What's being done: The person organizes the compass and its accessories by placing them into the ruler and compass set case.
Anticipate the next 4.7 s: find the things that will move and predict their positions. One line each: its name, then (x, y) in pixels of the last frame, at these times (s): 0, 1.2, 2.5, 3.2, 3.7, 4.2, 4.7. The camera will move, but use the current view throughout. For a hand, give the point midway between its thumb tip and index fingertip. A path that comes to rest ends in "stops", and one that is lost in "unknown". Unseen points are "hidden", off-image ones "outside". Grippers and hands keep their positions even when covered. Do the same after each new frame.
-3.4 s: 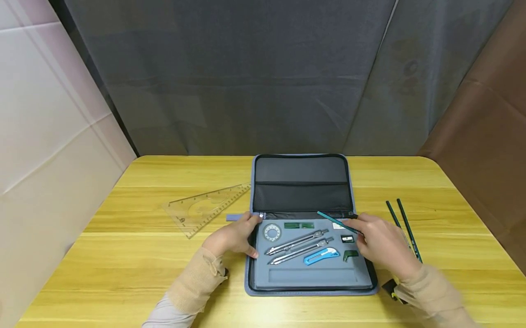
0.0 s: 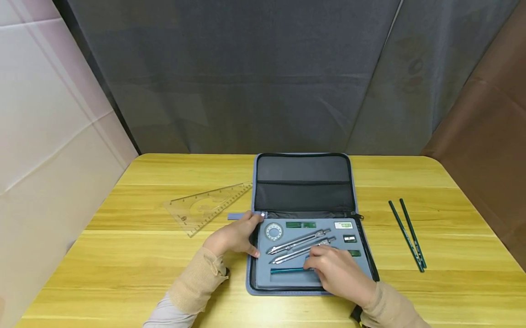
right hand: (298, 267) (298, 270) (325, 238) (355, 229) (367, 228) (374, 228) (383, 229)

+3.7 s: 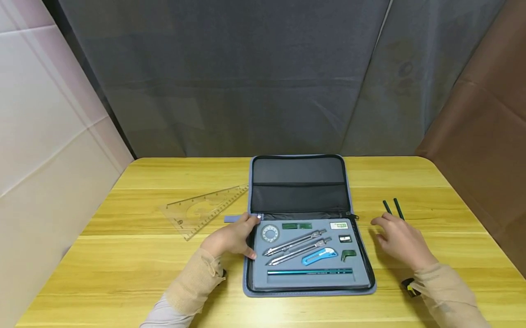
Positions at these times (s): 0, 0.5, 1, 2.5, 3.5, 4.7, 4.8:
dark green pencil: (400, 235) (400, 235) (400, 235) (399, 234) (391, 230) (355, 234) (353, 236)
right hand: (362, 228) (369, 228) (378, 228) (384, 229) (375, 228) (349, 235) (347, 236)

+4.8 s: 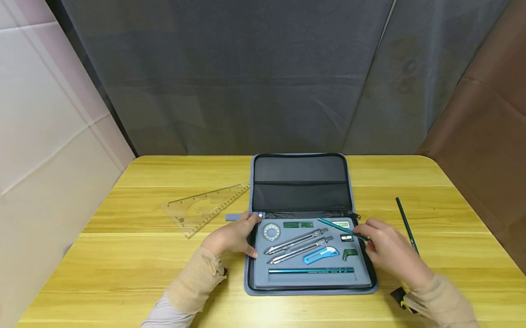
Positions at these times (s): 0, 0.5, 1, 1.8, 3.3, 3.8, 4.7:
dark green pencil: (355, 235) (348, 241) (337, 250) (329, 257) (316, 269) (313, 270) (311, 273)
right hand: (349, 235) (341, 242) (331, 249) (322, 256) (307, 267) (305, 268) (302, 271)

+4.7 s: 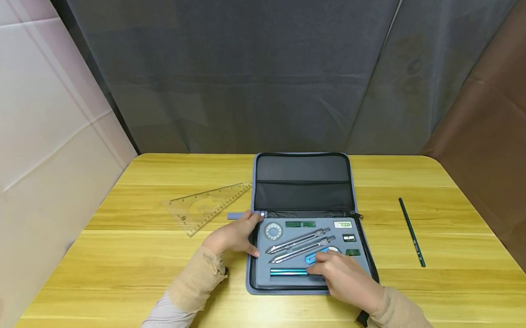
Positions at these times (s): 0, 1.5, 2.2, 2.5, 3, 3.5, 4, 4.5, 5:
right hand: (304, 271) (315, 274) (310, 274) (307, 275) (308, 262) (327, 245) (343, 234) (362, 227) (373, 227)

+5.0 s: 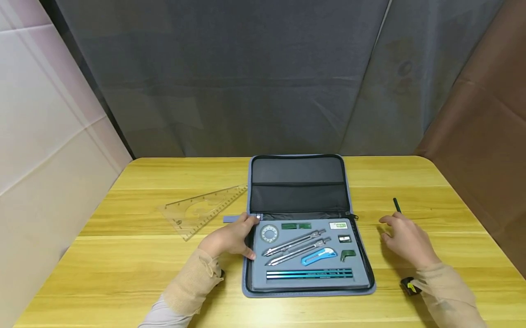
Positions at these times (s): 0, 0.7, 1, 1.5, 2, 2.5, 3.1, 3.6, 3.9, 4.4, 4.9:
dark green pencil: (406, 231) (406, 231) (406, 231) (406, 231) (406, 232) (405, 232) (404, 229) (402, 229) (400, 227) (386, 227) (364, 230)
right hand: (369, 227) (377, 226) (382, 225) (386, 228) (391, 229) (393, 228) (393, 228) (393, 233) (391, 233) (377, 230) (360, 235)

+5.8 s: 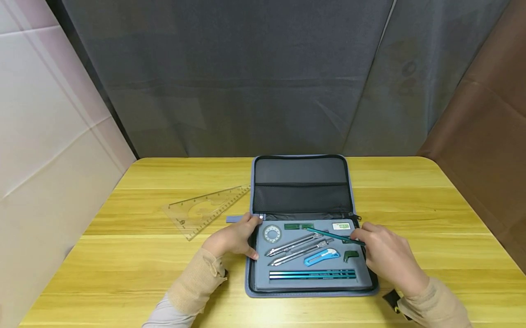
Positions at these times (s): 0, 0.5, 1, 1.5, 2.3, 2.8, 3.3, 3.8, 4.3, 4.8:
dark green pencil: (348, 240) (344, 243) (335, 250) (329, 255) (324, 262) (320, 265) (317, 272) (314, 275) (313, 280) (312, 280)
right hand: (348, 241) (344, 245) (336, 250) (330, 253) (323, 259) (320, 262) (317, 268) (315, 274) stops

